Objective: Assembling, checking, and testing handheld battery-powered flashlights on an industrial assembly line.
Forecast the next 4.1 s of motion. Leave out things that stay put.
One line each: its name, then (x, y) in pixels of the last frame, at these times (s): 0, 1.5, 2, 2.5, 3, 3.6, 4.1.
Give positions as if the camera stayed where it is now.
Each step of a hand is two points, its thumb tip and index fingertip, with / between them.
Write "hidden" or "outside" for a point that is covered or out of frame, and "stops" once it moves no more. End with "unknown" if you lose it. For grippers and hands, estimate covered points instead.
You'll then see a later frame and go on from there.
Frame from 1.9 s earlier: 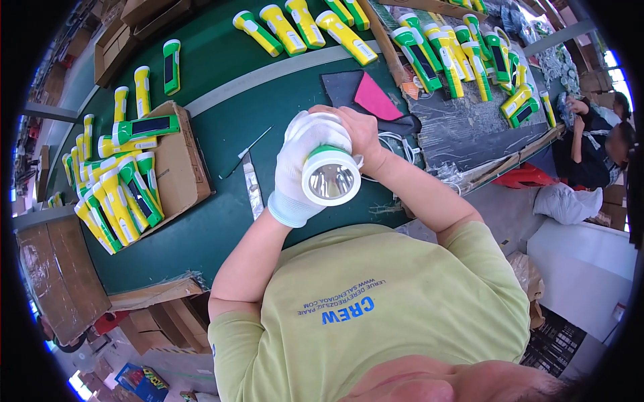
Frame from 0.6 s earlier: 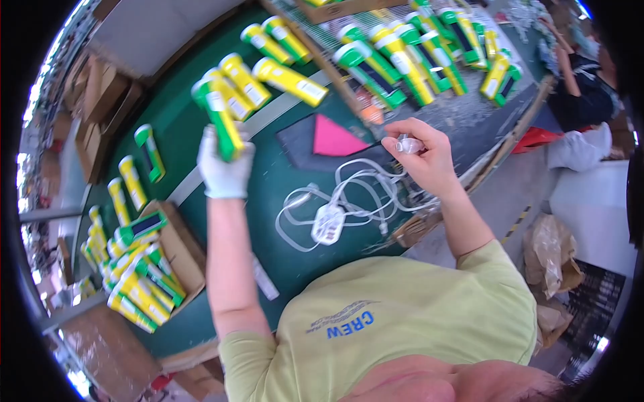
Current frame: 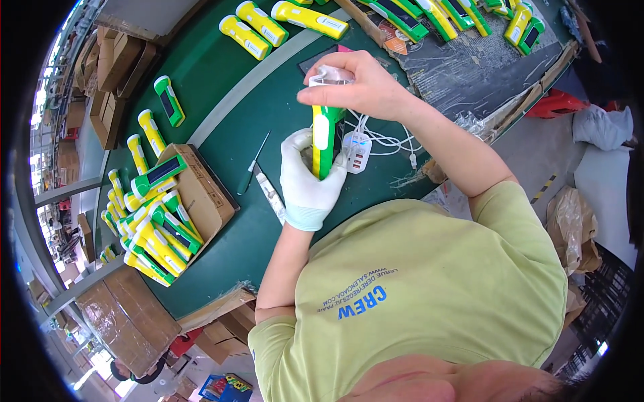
green and yellow flashlight: (326, 126) (250, 136) (294, 151) (290, 170) (466, 3) outside (423, 2)
green and yellow flashlight: (159, 175) (159, 175) (159, 175) (159, 175) (159, 175) (166, 172) (200, 156)
white charging cable with plug: (330, 78) (318, 210) (307, 120) (311, 113) (489, 47) (429, 30) (376, 75)
left hand: (344, 156)/(314, 131) (240, 110)/(262, 100) (258, 125)/(305, 114) (229, 153)/(305, 114) (288, 173)/(243, 118) (168, 183)/(155, 163) (193, 161)/(192, 132)
right hand: (309, 91)/(313, 85) (329, 202)/(315, 200) (313, 119)/(306, 118) (319, 108)/(314, 108) (422, 49)/(414, 32) (427, 29)/(431, 14) (353, 71)/(346, 65)

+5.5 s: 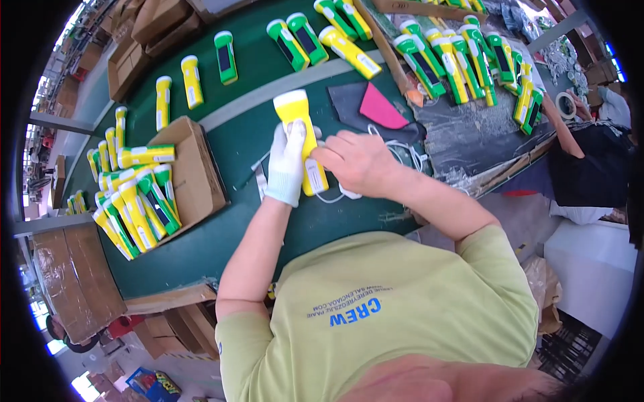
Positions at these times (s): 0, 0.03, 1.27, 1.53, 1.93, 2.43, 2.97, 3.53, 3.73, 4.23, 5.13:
green and yellow flashlight: (303, 143) (301, 143) (314, 175) (304, 173) (260, 168) (455, 43) (450, 67) stops
green and yellow flashlight: (350, 52) (350, 52) (350, 52) (350, 52) (350, 52) (350, 52) (345, 55) (331, 92) (319, 114) (289, 149) (293, 133)
white charging cable with plug: hidden hidden (331, 154) (325, 163) (416, 100) (473, 78) (474, 99) (421, 107) (387, 103) (373, 118) (310, 231)
left hand: (298, 123)/(304, 122) (302, 122)/(304, 120) (272, 137)/(323, 141) (303, 165)/(288, 139) (225, 156)/(271, 135) (335, 133)/(320, 101) (354, 74)/(366, 66) (293, 113)/(295, 96) (289, 137)/(278, 119) (275, 123)/(295, 126) (287, 113)/(301, 108)
right hand: (330, 161)/(324, 155) (330, 160)/(321, 155) (332, 158)/(328, 154) (338, 165)/(329, 159) (396, 109)/(397, 103) (470, 68)/(483, 61) (468, 92)/(476, 88) (399, 101)/(392, 88) (366, 112)/(365, 86) (381, 117)/(367, 109) (327, 226)/(313, 222)

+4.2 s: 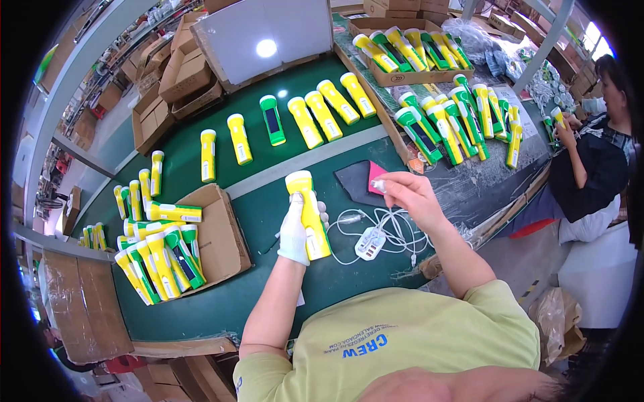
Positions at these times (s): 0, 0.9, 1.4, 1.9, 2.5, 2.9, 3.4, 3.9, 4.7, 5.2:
green and yellow flashlight: (309, 215) (316, 201) (329, 231) (332, 245) (432, 134) (501, 109) (491, 119) (491, 119) (491, 119) hidden
green and yellow flashlight: (240, 139) (240, 139) (240, 139) (240, 139) (240, 139) (240, 139) (248, 118) (339, 175) (317, 222) (329, 211)
white charging cable with plug: (380, 186) (330, 285) (346, 211) (348, 223) (450, 165) (481, 114) (427, 192) (410, 154) (369, 210) (349, 256)
left hand: (297, 192)/(313, 195) (310, 185)/(320, 180) (307, 201)/(339, 198) (304, 212)/(349, 210) (326, 211)/(322, 182) (287, 161)/(278, 157) (264, 130)/(240, 120) (289, 184)/(312, 186) (305, 197)/(323, 199) (327, 197)/(330, 187)
right hand: (387, 184)/(375, 178) (345, 281)/(333, 278) (351, 210)/(345, 205) (352, 218)/(345, 216) (431, 176)/(430, 159) (476, 115)/(489, 104) (421, 188)/(424, 177) (398, 156)/(383, 149) (375, 209)/(368, 206) (349, 258)/(343, 255)

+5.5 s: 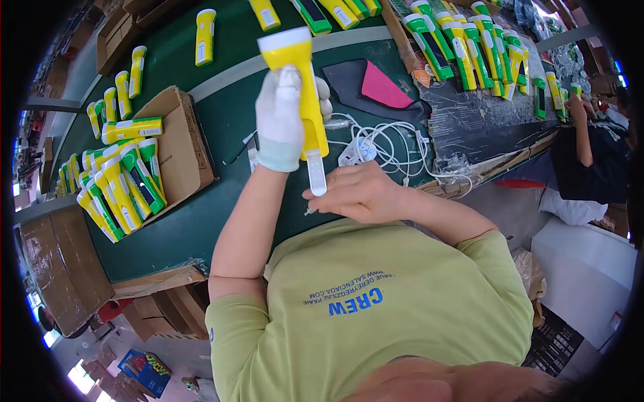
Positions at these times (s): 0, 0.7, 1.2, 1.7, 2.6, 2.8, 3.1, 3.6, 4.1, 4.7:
green and yellow flashlight: (300, 95) (318, 133) (279, 123) (337, 118) (492, 28) stops
green and yellow flashlight: (205, 37) (205, 37) (205, 37) (205, 37) (215, 28) (250, 26) (332, 100) (288, 100) (297, 114) (290, 91)
white charging cable with plug: (314, 208) (341, 112) (402, 90) (359, 171) (481, 100) (445, 96) (406, 95) (371, 99) (344, 148) (312, 206)
left hand: (288, 69)/(312, 73) (305, 105)/(323, 104) (237, 95)/(292, 87) (308, 112)/(337, 94) (209, 45)/(209, 44) (221, 56)/(250, 51) (264, 118)/(305, 132) (288, 80)/(298, 81) (289, 92)/(298, 94) (278, 66)/(299, 69)
right hand: (328, 203)/(317, 199) (347, 111)/(341, 105) (384, 99)/(387, 94) (336, 165)/(340, 126) (463, 84)/(465, 78) (427, 90)/(426, 83) (398, 68)/(372, 58) (384, 90)/(375, 78) (331, 141)/(327, 134) (322, 199)/(312, 194)

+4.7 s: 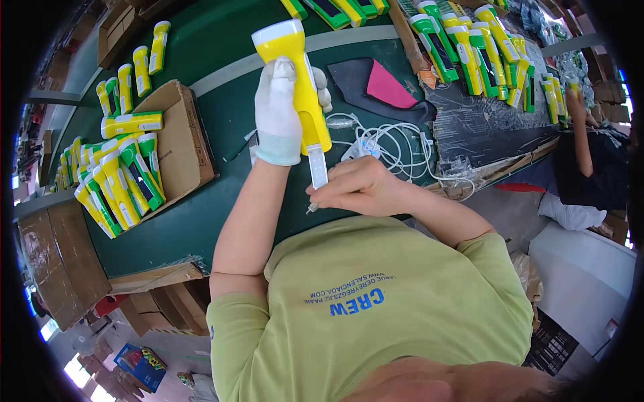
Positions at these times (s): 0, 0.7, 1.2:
green and yellow flashlight: (297, 88) (323, 127) (279, 138)
white charging cable with plug: (315, 206) (341, 116) (423, 76)
left hand: (285, 62)/(305, 66) (306, 110)/(319, 100) (219, 102)/(288, 100)
right hand: (325, 199)/(316, 194) (349, 116)/(349, 107) (422, 86)/(420, 77)

